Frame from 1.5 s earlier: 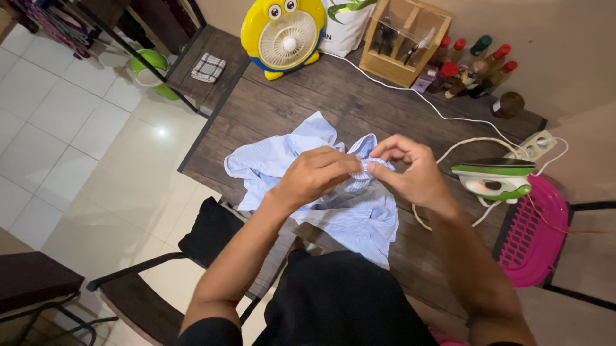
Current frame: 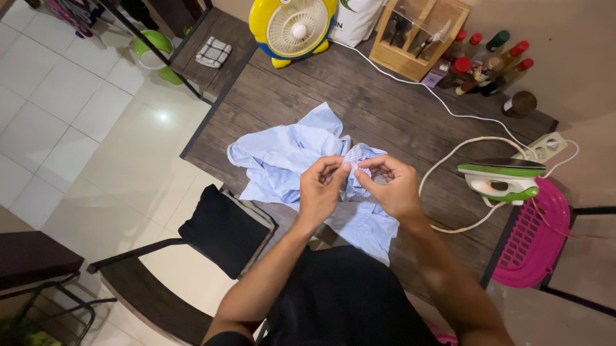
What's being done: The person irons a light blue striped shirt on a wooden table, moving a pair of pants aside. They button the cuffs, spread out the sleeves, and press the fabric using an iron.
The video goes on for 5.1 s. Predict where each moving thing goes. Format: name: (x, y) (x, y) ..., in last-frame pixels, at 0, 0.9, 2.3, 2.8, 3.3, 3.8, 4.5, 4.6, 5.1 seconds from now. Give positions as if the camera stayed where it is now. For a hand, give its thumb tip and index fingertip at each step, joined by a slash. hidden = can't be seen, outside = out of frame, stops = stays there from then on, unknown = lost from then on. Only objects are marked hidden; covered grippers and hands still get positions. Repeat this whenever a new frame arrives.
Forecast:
light blue striped shirt: (303, 165) (301, 167) (304, 169) (304, 170) (301, 169) (317, 171) (320, 173) (319, 175) (316, 175)
left hand: (347, 168)/(347, 161) (348, 170)/(353, 165) (354, 175)/(355, 167) (350, 187)/(357, 176) (353, 183)/(357, 166) (296, 172)/(291, 152) (294, 164)/(295, 151) (300, 163)/(297, 152) (270, 143)/(253, 134)
right hand: (357, 174)/(359, 165) (364, 172)/(365, 165) (361, 174)/(368, 154) (363, 179)/(363, 168) (369, 175)/(371, 167) (446, 142)/(449, 132) (547, 143)/(552, 116) (549, 136)/(544, 113) (525, 136)/(529, 123)

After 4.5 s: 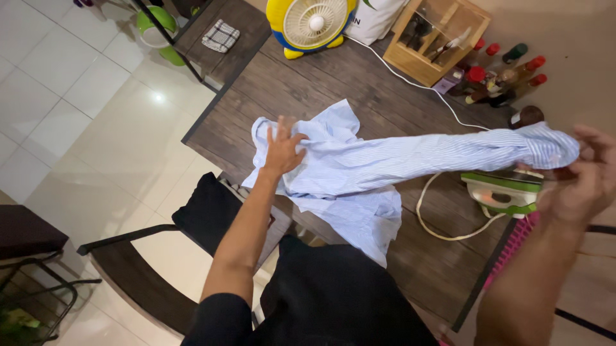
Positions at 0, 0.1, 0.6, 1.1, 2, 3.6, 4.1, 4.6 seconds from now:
light blue striped shirt: (332, 165) (331, 167) (327, 167) (332, 169) (248, 90) (263, 122) (180, 117) (226, 77)
left hand: (302, 152)/(304, 139) (308, 153)/(307, 141) (281, 128)/(264, 117) (277, 163)/(272, 169) unknown
right hand: (572, 162)/(582, 136) (575, 156)/(575, 132) (546, 152)/(552, 139) (551, 148)/(553, 134) (573, 156)/(572, 136) (556, 174)/(562, 178) (432, 193)/(439, 169) (420, 214)/(417, 206)

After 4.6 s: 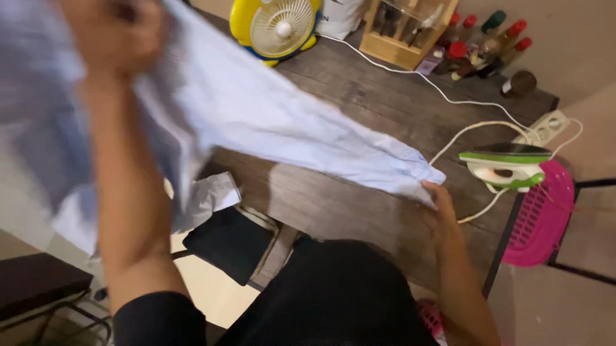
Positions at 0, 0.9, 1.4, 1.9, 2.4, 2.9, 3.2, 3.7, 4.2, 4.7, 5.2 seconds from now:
light blue striped shirt: (207, 96) (285, 155) (278, 160) (283, 157) (283, 155) (282, 154) (281, 154) (277, 156) stops
right hand: (420, 191)/(416, 184) (441, 238)/(443, 229) (428, 248)/(431, 243) (401, 230)/(405, 221) (352, 222)/(372, 198) (352, 219)/(372, 197) (358, 190)/(366, 190) (352, 195)/(367, 191) (351, 195)/(367, 191) (355, 199)/(366, 196) (353, 198)/(364, 195)

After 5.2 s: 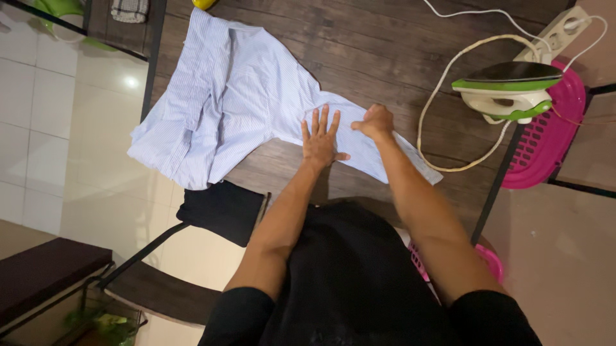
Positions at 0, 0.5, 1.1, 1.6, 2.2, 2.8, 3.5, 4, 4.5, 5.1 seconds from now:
left hand: (349, 160)/(336, 109) (349, 161)/(336, 111) (348, 161)/(334, 111) (347, 164)/(329, 113) (347, 166)/(331, 113) (340, 158)/(331, 107) (355, 157)/(364, 132) (355, 148)/(363, 127) (357, 145)/(353, 122) (353, 146)/(355, 125)
right hand: (351, 127)/(364, 120) (348, 124)/(369, 113) (355, 130)/(364, 117) (364, 133)/(382, 114) (365, 134)/(381, 114) (346, 157)/(344, 134) (363, 152)/(371, 130) (360, 154)/(372, 130) (365, 154)/(372, 132) (361, 154)/(367, 127)

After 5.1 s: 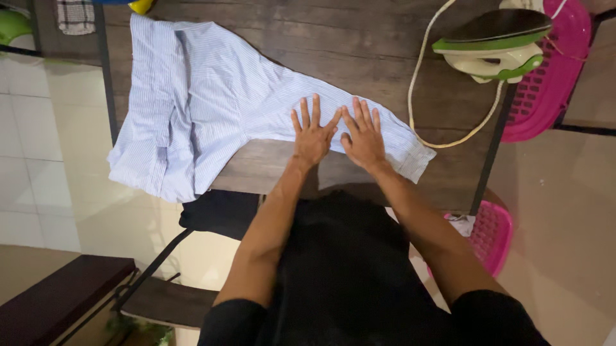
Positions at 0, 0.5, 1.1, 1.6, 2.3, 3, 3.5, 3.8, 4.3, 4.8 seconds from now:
light blue striped shirt: (227, 106) (224, 111) (220, 109) (221, 116) (213, 111) (219, 113) (226, 113) (225, 112) (221, 78) (231, 75)
left hand: (336, 128)/(335, 106) (333, 139)/(346, 116) (308, 113)/(289, 95) (271, 108)/(262, 84) (279, 86)/(265, 60) (277, 84)/(261, 59) (279, 80)/(260, 56) (281, 80)/(260, 55) (257, 39)/(231, 20) (253, 41)/(231, 24)
right hand: (345, 135)/(346, 106) (337, 146)/(353, 109) (335, 151)/(353, 111) (344, 157)/(363, 120) (294, 132)/(299, 104) (336, 132)/(343, 114) (341, 160)/(371, 125) (355, 151)/(384, 122) (350, 110)/(377, 72) (344, 112)/(372, 74)

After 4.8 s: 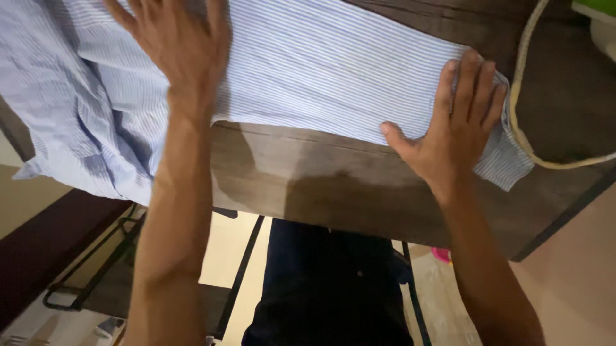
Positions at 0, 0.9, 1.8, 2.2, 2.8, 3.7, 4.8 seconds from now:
light blue striped shirt: (183, 67) (191, 70) (193, 75) (202, 61) (154, 111) (153, 123) (209, 116)
left hand: outside (377, 97)/(369, 19) (354, 83)/(331, 11) (250, 54)/outside (260, 82)/(235, 31) (275, 122)/(254, 78) (478, 153)/(482, 135)
right hand: (385, 125)/(451, 66) (378, 127)/(451, 61) (383, 127)/(457, 66) (401, 145)/(475, 84) (417, 170)/(463, 131) (458, 212)/(483, 191) (482, 206)/(498, 194)

